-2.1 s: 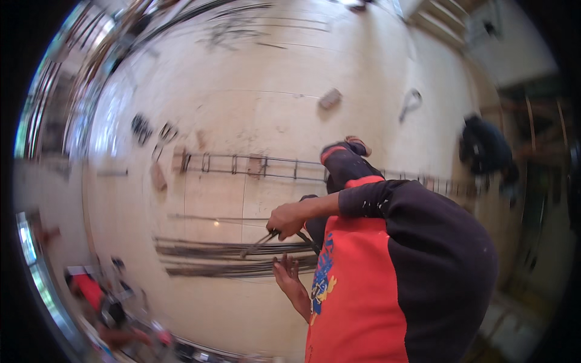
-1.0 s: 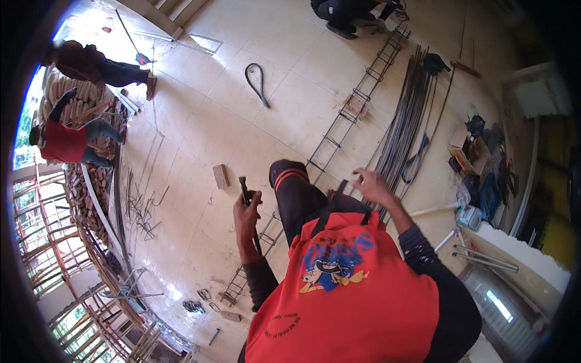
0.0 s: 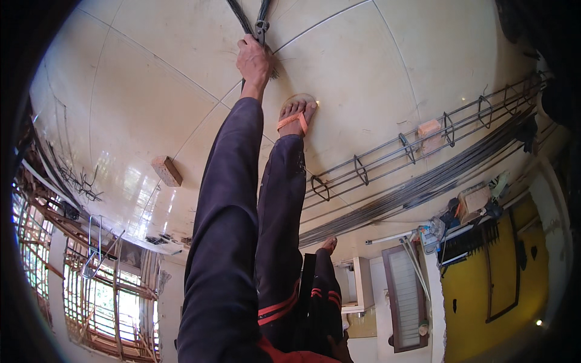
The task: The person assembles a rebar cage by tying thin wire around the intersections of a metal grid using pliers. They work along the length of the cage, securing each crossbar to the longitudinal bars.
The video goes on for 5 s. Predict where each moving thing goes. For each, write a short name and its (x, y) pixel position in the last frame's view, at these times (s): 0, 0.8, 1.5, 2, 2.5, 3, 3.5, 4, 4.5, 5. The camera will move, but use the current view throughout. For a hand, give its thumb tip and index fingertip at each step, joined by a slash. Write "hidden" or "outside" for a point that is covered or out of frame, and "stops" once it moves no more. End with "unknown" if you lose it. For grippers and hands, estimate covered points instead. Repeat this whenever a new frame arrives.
metal pincer pliers: (261, 40) (326, 322) (338, 346) (282, 358) (299, 346) (315, 344) (329, 346) (309, 345) (296, 348) (301, 349)
looped bundle of tie wire: (250, 15) (429, 342) outside outside (294, 352) (315, 353) (335, 350) (320, 362) outside outside
left hand: (265, 46)/(250, 42) (334, 321)/(336, 314) (345, 345)/(347, 346) (287, 361)/(285, 358) (287, 348)/(288, 347) (301, 343)/(305, 345) (312, 347)/(324, 349) (305, 350)/(308, 345) (302, 351)/(298, 348) (309, 351)/(303, 348)
right hand: (326, 338)/(344, 331) (389, 313)/(409, 284) outside outside (312, 343)/(308, 345) (332, 338)/(327, 339) (357, 331)/(349, 333) (330, 348)/(329, 344) (310, 354)/(310, 350) (314, 359)/(318, 358)

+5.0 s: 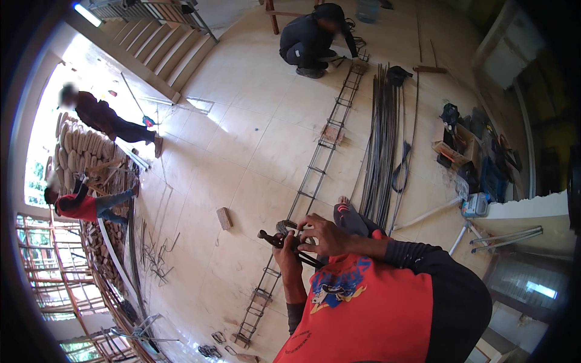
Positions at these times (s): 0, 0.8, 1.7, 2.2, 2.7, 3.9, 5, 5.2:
metal pincer pliers: (286, 246) (352, 118) (387, 38) (370, 19) (377, 29) (371, 59) (356, 101) (356, 112)
looped bundle of tie wire: (290, 228) (363, 107) (395, 34) (369, 14) (370, 24) (367, 66) (344, 110) (350, 125)
left hand: (290, 233)/(284, 234) (361, 113)/(360, 112) (398, 37)/(396, 38) (376, 15)/(373, 18) (376, 24)/(374, 27) (370, 53)/(368, 57) (346, 98)/(345, 104) (349, 110)/(349, 117)
right hand: (302, 248)/(304, 238) (378, 122)/(378, 109) (403, 38)/(402, 28) (384, 18)/(382, 13) (377, 21)/(366, 17) (374, 46)/(364, 48) outside outside

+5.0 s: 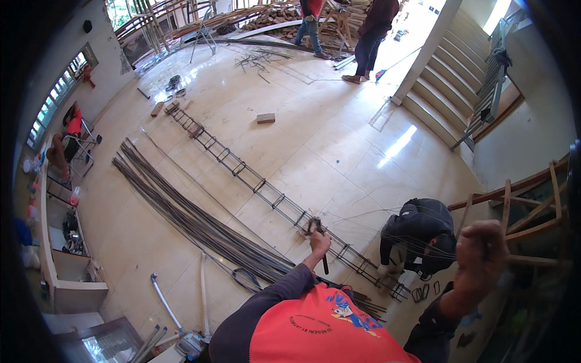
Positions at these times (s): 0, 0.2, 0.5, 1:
metal pincer pliers: (321, 243) (309, 240) (295, 241) (325, 230)
looped bundle of tie wire: (313, 226) (296, 227) hidden hidden
few thin tie wire strands: (413, 227) (430, 241) (413, 246) hidden
left hand: (327, 232)/(322, 230) (312, 232)/(306, 230) (302, 235)/(293, 235) (329, 234)/(323, 229)
right hand: (466, 234)/(462, 230) (467, 238)/(463, 233) (431, 246)/(426, 243) (384, 281)/(381, 272)

